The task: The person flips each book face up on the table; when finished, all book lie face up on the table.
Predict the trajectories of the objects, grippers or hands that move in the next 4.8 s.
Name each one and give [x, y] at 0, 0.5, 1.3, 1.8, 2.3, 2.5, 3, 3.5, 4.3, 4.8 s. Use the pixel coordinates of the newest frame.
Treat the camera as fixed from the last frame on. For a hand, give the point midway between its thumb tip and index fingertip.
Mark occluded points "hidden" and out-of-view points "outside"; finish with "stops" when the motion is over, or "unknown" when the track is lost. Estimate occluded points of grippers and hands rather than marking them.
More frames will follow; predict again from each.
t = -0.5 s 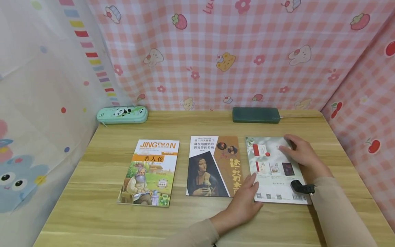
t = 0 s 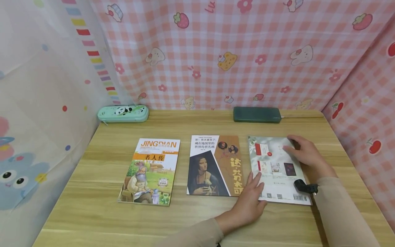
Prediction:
white magazine with dark square cover picture: [278, 169] [281, 169] [284, 170] [285, 170] [287, 168] [288, 170] [288, 164] [282, 152] [277, 155] [267, 159]
left hand: [261, 190] [264, 189] [265, 187] [265, 187] [265, 188] [265, 187] [262, 180] [252, 165] [251, 172] [241, 170]
right hand: [279, 141] [286, 142] [296, 143] [299, 146] [302, 143] [302, 142] [301, 134] [303, 128] [298, 126] [280, 132]

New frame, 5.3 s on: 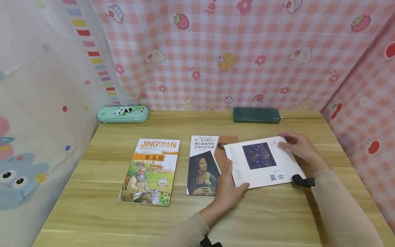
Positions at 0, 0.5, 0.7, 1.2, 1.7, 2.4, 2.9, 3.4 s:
white magazine with dark square cover picture: [264, 161] [264, 162] [264, 163] [263, 162] [265, 164] [275, 168] [275, 168] [279, 169]
left hand: [236, 168] [231, 153] [232, 149] [232, 147] [234, 155] [250, 174] [255, 174] [260, 180]
right hand: [274, 138] [281, 146] [284, 153] [286, 164] [293, 158] [292, 146] [289, 145] [285, 145]

